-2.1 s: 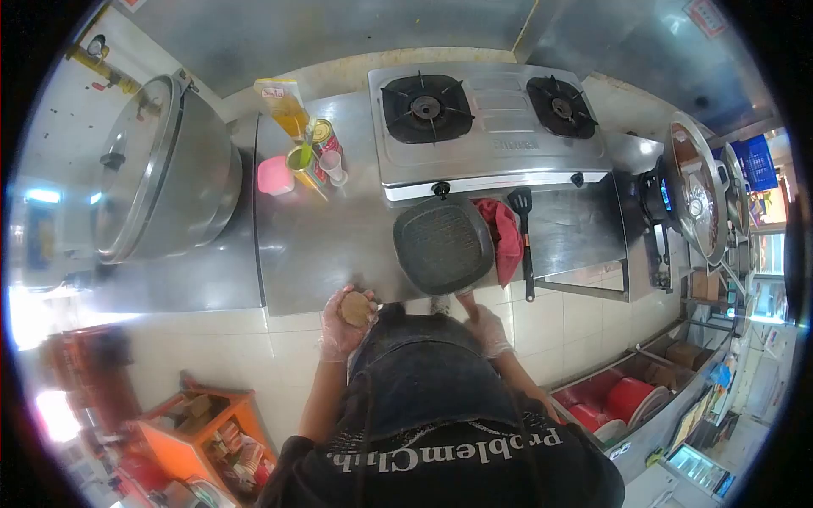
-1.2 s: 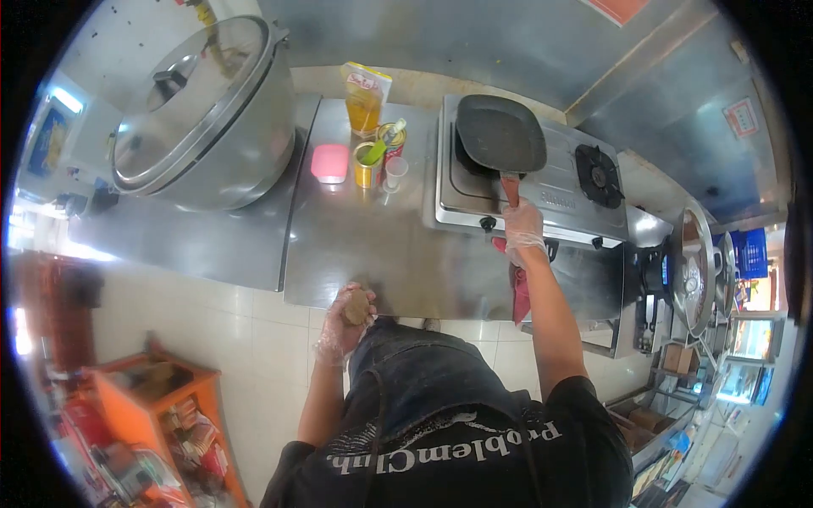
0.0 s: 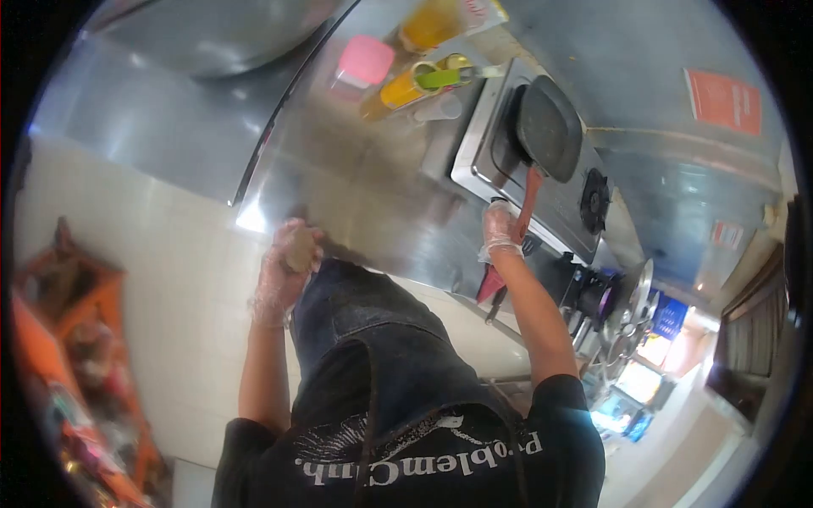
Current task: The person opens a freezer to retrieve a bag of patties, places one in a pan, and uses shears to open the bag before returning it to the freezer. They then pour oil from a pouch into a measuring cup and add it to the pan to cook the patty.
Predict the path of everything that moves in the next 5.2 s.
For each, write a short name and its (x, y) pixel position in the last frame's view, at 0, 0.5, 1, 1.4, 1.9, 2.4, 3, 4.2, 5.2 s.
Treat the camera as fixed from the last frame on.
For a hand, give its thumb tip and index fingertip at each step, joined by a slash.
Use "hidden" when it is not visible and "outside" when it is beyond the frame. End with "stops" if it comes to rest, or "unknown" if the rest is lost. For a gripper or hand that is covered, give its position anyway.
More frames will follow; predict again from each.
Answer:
round brown patty: (299, 249) (298, 240) (298, 231) (298, 224) (377, 246) (442, 264) (442, 372) (508, 444) (565, 463)
left hand: (287, 238)/(299, 222) (271, 251)/(281, 237) (292, 248)/(296, 231) (318, 232)/(309, 213) (369, 235)/(368, 212) (428, 280)/(463, 246) (458, 343)/(473, 320) (508, 360)/(507, 355) (558, 386)/(558, 383)
right hand: (500, 215)/(502, 214) (485, 222)/(498, 230) (524, 123)/(510, 134) (525, 71)/(515, 81) (420, 203)/(422, 198) (433, 269)/(422, 259) (446, 377)/(438, 368) (509, 446)/(506, 441) (566, 464)/(563, 462)

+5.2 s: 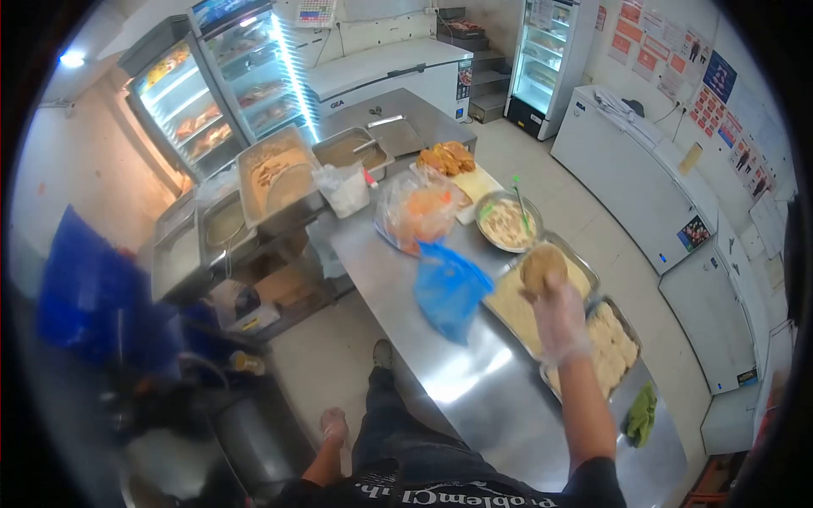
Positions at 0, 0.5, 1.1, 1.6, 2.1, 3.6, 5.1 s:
round brown patty: (544, 269) (414, 149) (434, 104) (629, 197) hidden outside hidden
shallow steel tray: (396, 135) (396, 135) (407, 116) (575, 156) outside hidden hidden
left hand: (346, 415)/(341, 412) (300, 350)/(302, 354) (296, 337)/(296, 340) (355, 285)/(352, 276) (597, 431)/(608, 416) outside unknown
right hand: (555, 275)/(538, 261) (407, 140)/(405, 141) (421, 101)/(433, 106) (623, 198)/(631, 206) outside unknown

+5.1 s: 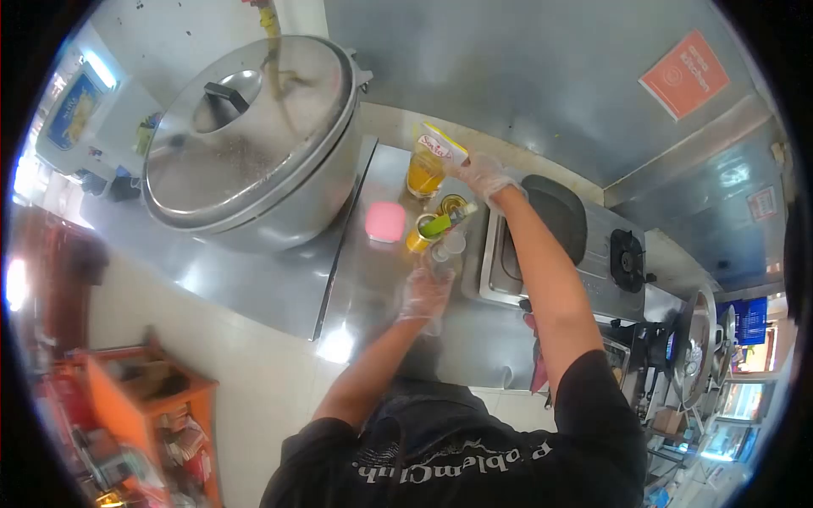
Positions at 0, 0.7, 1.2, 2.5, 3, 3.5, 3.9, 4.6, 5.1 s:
yellow cooking oil pouch: (432, 161) (471, 140) (600, 197) (662, 357) (662, 355) (660, 357) (658, 358) (650, 367) (646, 377)
clear plastic measuring cup: (448, 246) (463, 247) (466, 259) (599, 309) (597, 307) (596, 307) (597, 307) (594, 318) (593, 325)
left hand: (451, 272)/(431, 244) (470, 259)/(443, 235) (470, 266)/(450, 248) (589, 322)/(586, 294) (591, 322)/(586, 291) (591, 328)/(588, 296) (592, 329)/(589, 302) (587, 347)/(582, 311) (582, 357)/(579, 321)
right hand: (449, 162)/(462, 163) (495, 123)/(495, 132) (654, 183)/(640, 181) (680, 324)/(677, 325) (682, 325)/(683, 324) (680, 330)/(682, 330) (680, 331)/(685, 336) (677, 344)/(684, 345) (679, 366)/(687, 362)

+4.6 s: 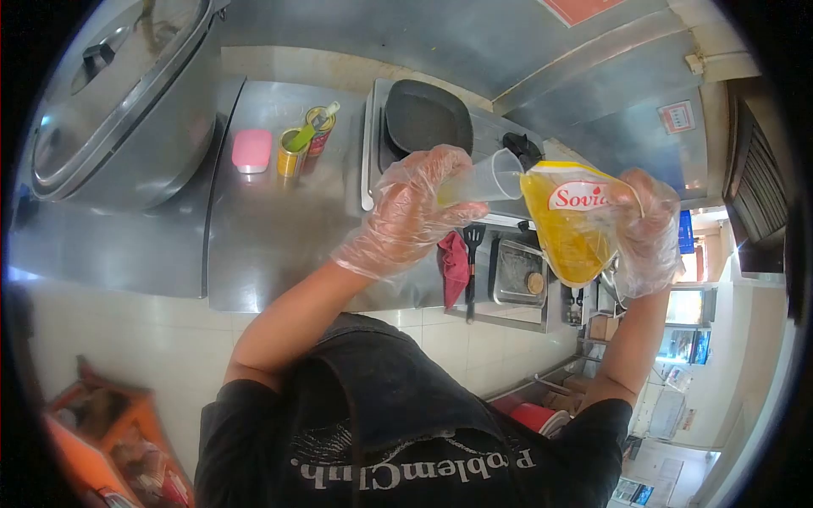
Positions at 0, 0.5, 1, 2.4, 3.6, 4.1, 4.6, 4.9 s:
yellow cooking oil pouch: (572, 216) (571, 225) (522, 222) (293, 33) (279, 86) stops
clear plastic measuring cup: (484, 182) (481, 189) (447, 191) (218, 218) (287, 138) (509, 60) (504, 87) (474, 103)
left hand: (482, 211)/(463, 167) (477, 221)/(459, 174) (447, 220)/(423, 176) (241, 227)/(197, 219) (318, 167)/(264, 137) (341, 215)/(297, 179) (236, 296)/(211, 284) (207, 340)/(189, 343)
right hand: (600, 186)/(610, 192) (613, 198)/(620, 211) (595, 215)/(579, 213) outside/(335, 14) (272, 176)/(272, 125) (506, 63)/(504, 34) (498, 85)/(500, 73) (463, 104)/(474, 92)

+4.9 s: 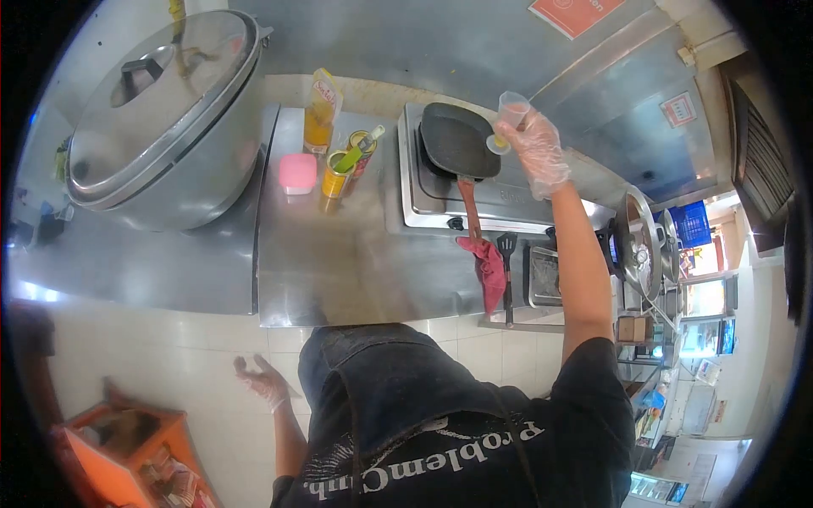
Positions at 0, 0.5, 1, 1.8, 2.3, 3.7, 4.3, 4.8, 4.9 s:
clear plastic measuring cup: (507, 122) (505, 140) (509, 132) (514, 122) (510, 118) (412, 202) (321, 251) stops
left hand: (256, 356)/(237, 359) (284, 406)/(269, 416) (276, 385)/(261, 395) (271, 387)/(254, 396) (270, 390)/(252, 400) (269, 383)/(253, 393) (260, 381)/(243, 390) (268, 380)/(251, 380) (265, 373)/(245, 375)
right hand: (499, 123)/(506, 111) (497, 148)/(504, 133) (507, 139)/(514, 131) (517, 129)/(522, 113) (517, 125)/(522, 112) (405, 204)/(407, 189) (320, 259)/(325, 235) (473, 213)/(491, 214) (460, 212)/(468, 221)

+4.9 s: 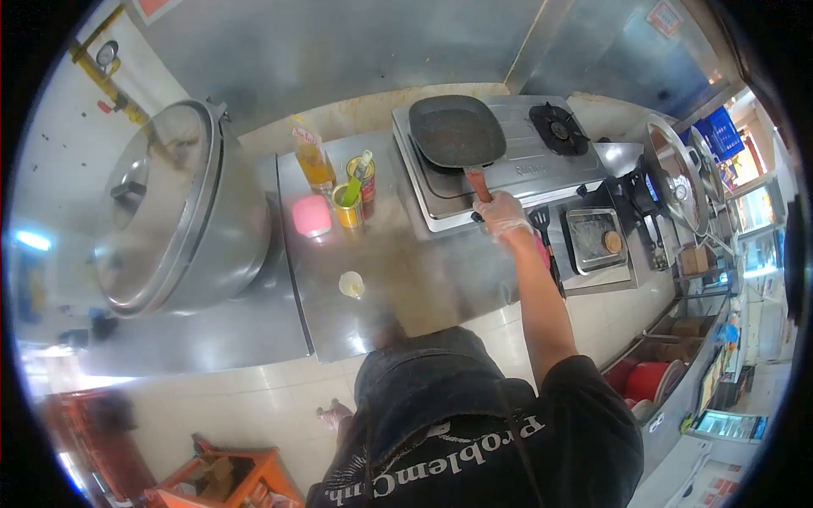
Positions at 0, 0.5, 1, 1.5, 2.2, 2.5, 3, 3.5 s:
square grill pan: (457, 131) (444, 137) (450, 165) (486, 201) (513, 156) (499, 147) (493, 147) (482, 150)
left hand: (338, 400)/(321, 406) (335, 409)/(323, 416) (346, 406)/(336, 408) (324, 399)/(314, 410) (325, 397)/(313, 405) (324, 400)/(313, 408) (324, 403)/(315, 410) (319, 405)/(307, 415)
right hand: (475, 207)/(488, 212) (456, 224)/(460, 225) (495, 251)/(497, 249) (565, 265)/(572, 275) (569, 244)/(576, 239) (554, 238)/(559, 233) (537, 235)/(544, 221) (522, 238)/(520, 232)

